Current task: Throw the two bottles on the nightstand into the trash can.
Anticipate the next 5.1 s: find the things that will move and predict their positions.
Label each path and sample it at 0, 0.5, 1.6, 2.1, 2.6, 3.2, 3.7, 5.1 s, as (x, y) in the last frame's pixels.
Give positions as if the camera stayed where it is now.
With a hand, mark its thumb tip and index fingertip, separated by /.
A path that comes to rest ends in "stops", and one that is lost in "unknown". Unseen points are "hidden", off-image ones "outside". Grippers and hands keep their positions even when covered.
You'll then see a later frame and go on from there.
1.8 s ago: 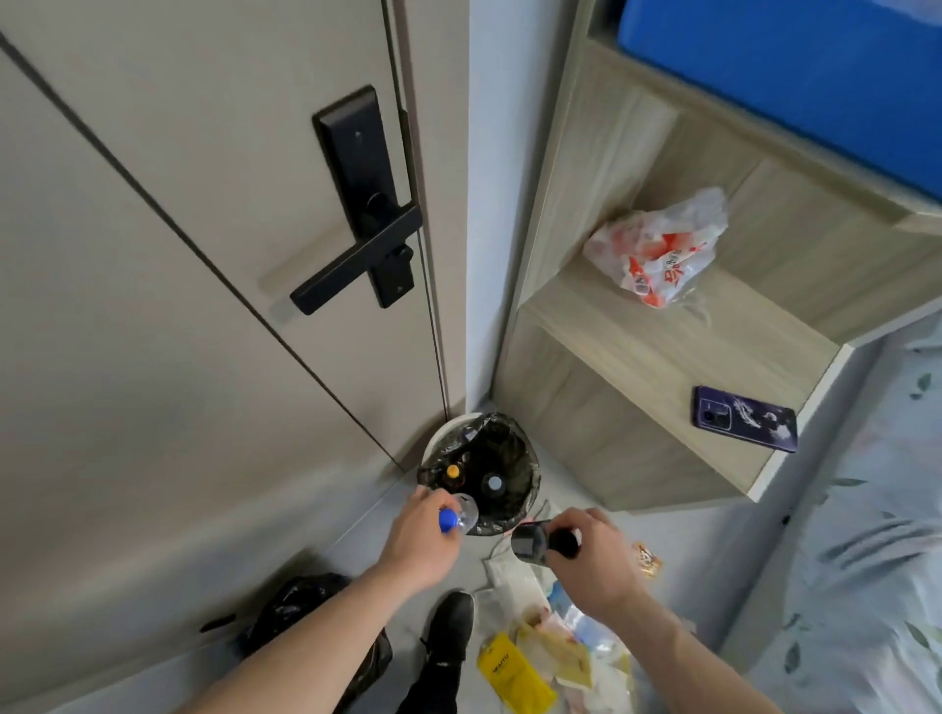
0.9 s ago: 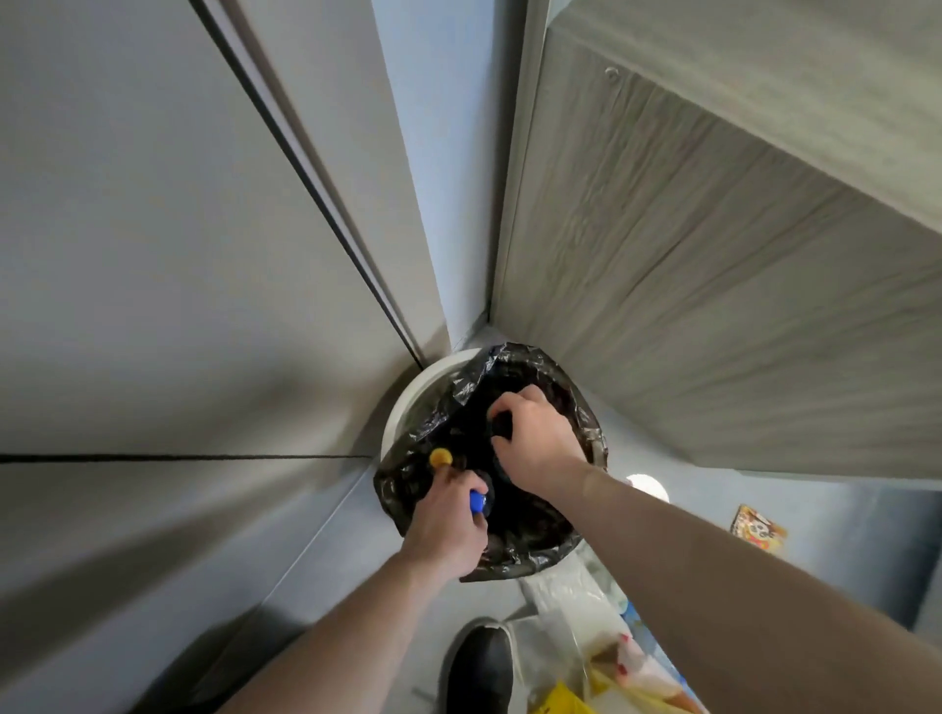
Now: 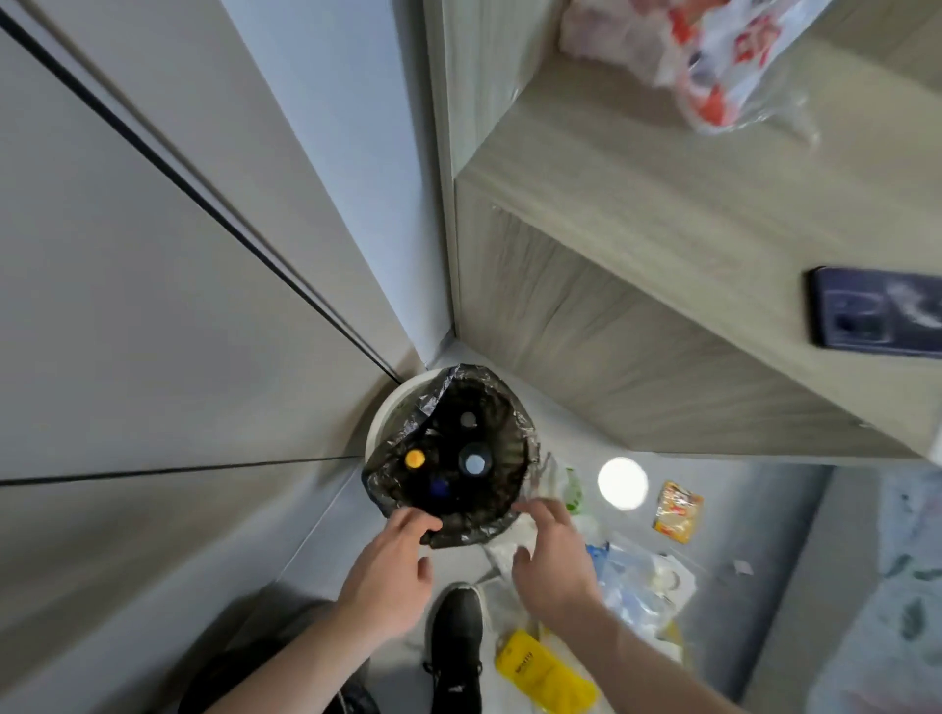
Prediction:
left hand: (425, 549)/(442, 518) outside unknown
right hand: (531, 554)/(513, 507) outside unknown

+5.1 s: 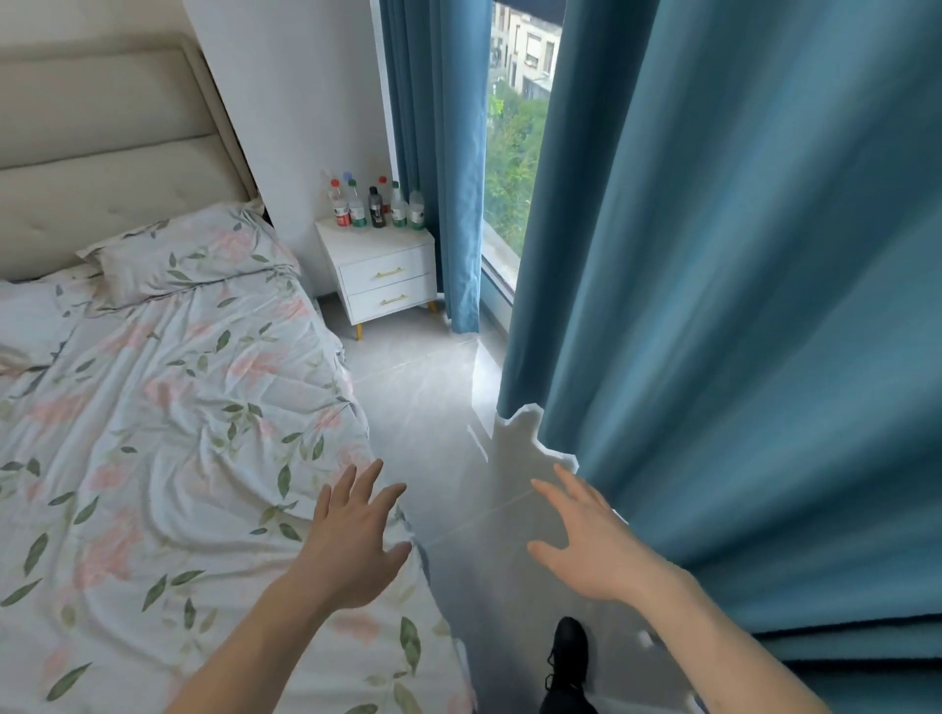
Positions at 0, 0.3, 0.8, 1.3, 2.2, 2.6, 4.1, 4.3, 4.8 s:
clear bottle with red cap and red label: (340, 205) (340, 205) (340, 205) (340, 205) (340, 205) (340, 205) (337, 196) (336, 183) (354, 157)
clear bottle with green cap and green label: (356, 205) (356, 205) (356, 205) (356, 205) (356, 205) (356, 205) (362, 194) (363, 182) (374, 169)
left hand: (411, 531)/(403, 474) (503, 428)/(484, 386) (445, 369)/(415, 338) (365, 257)/(347, 233) (335, 151)/(321, 139) (320, 138)/(310, 130) (329, 168)/(334, 167) (330, 153)/(330, 152) (345, 128)/(347, 122)
right hand: (530, 539)/(533, 473) (612, 437)/(603, 385) (555, 335)/(536, 297) (463, 247)/(458, 222) (394, 147)/(388, 135) (370, 136)/(367, 128) (358, 169)/(357, 169) (360, 156)/(359, 155) (370, 143)/(371, 141)

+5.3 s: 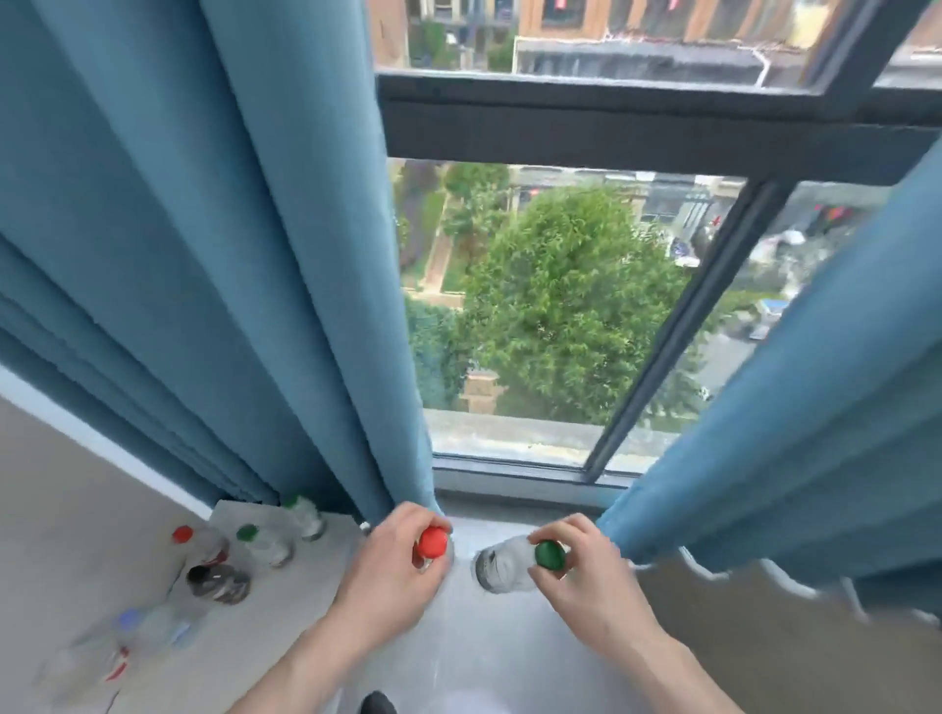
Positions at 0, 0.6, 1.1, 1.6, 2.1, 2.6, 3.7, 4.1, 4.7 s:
clear bottle with red cap and red label: (436, 551) (894, 601) outside outside outside outside hidden hidden hidden
clear bottle with green cap and green label: (511, 564) outside outside outside outside outside hidden hidden hidden
left hand: (449, 550)/(451, 538) outside outside outside outside outside unknown
right hand: (533, 569)/(528, 550) outside outside outside outside outside unknown

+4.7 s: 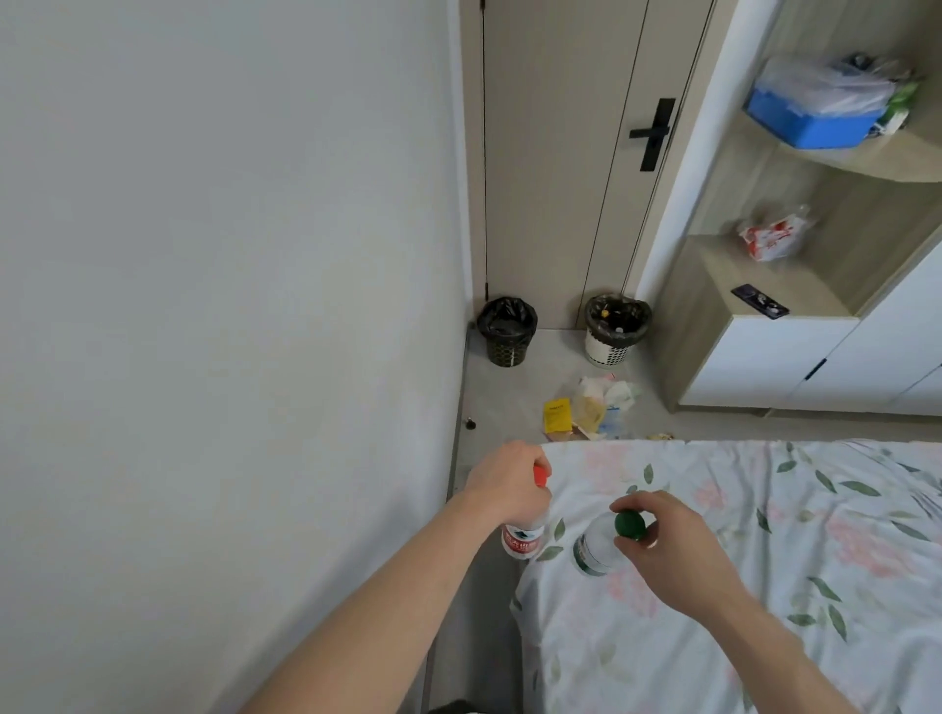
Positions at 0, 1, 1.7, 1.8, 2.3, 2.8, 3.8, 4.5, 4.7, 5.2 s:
clear bottle with red cap and red label: (525, 523) (533, 316) (548, 272) (549, 264) (570, 236) (601, 241) (626, 305) (610, 329) (607, 328) (600, 323)
clear bottle with green cap and green label: (605, 543) (572, 345) (590, 302) (588, 294) (601, 260) (629, 266) (628, 314) (620, 323) (619, 327) (610, 336)
left hand: (536, 488)/(550, 477) (539, 277)/(546, 276) (550, 235)/(556, 238) (551, 228)/(557, 231) (572, 205)/(578, 206) (601, 214)/(606, 215) (629, 288)/(631, 288) (607, 307)/(618, 311) (604, 306)/(614, 309) (596, 303)/(603, 307)
right hand: (621, 543)/(613, 516) (580, 304)/(582, 291) (595, 258)/(597, 250) (593, 249)/(596, 243) (608, 222)/(613, 217) (636, 231)/(640, 227) (637, 291)/(640, 288) (631, 302)/(634, 298) (630, 305)/(632, 303) (615, 316)/(618, 316)

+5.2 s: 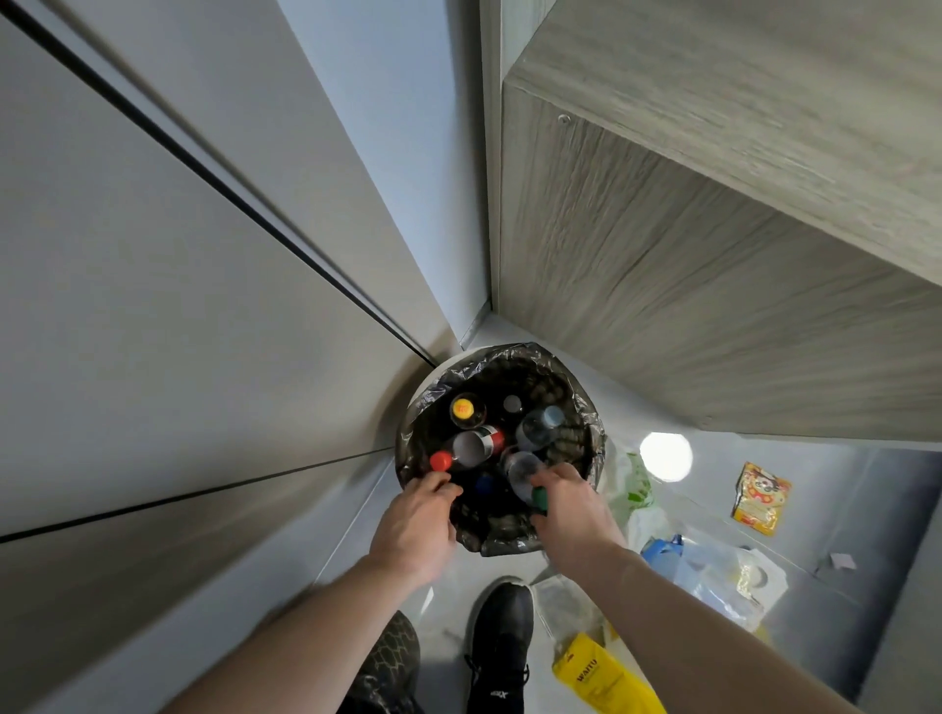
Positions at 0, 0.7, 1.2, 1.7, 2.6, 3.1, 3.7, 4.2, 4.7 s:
clear bottle with green cap and green label: (527, 478) (500, 452) (500, 452) (500, 452) hidden hidden hidden hidden hidden
left hand: (447, 515)/(460, 479) outside/(546, 662) unknown
right hand: (544, 517)/(530, 484) outside/(727, 712) unknown

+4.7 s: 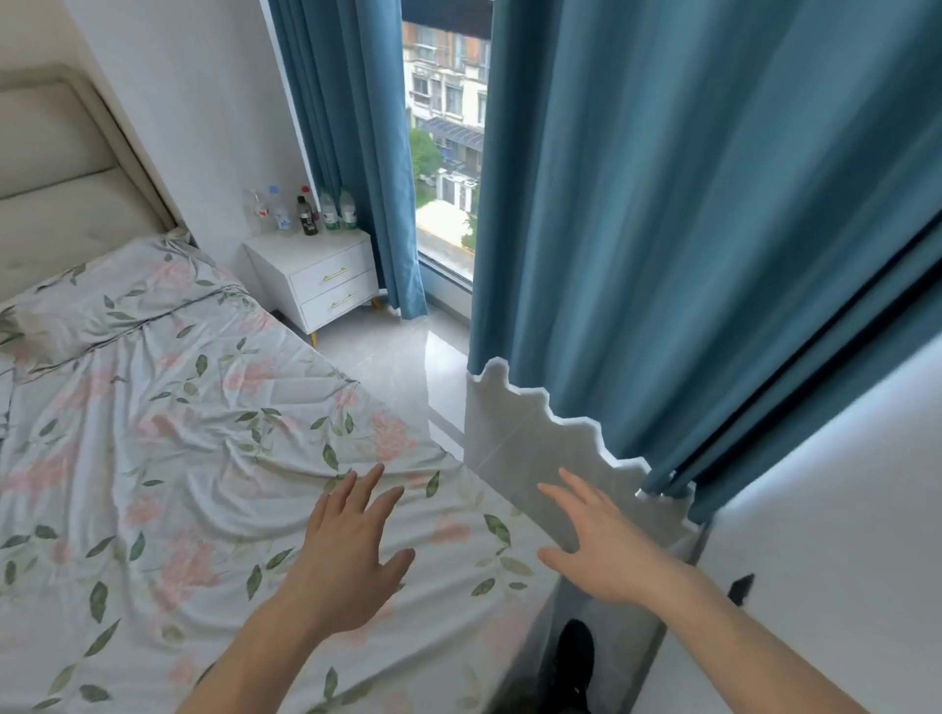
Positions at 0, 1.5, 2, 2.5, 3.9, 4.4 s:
left hand: (413, 536)/(399, 474) (536, 253)/(508, 238) (431, 211)/(407, 198) (359, 168)/(344, 156) (254, 153)/(250, 153) (250, 177)/(253, 174)
right hand: (538, 548)/(540, 478) (594, 235)/(574, 217) (489, 190)/(473, 174) (412, 166)/(401, 153) (294, 147)/(295, 146) (273, 176)/(269, 170)

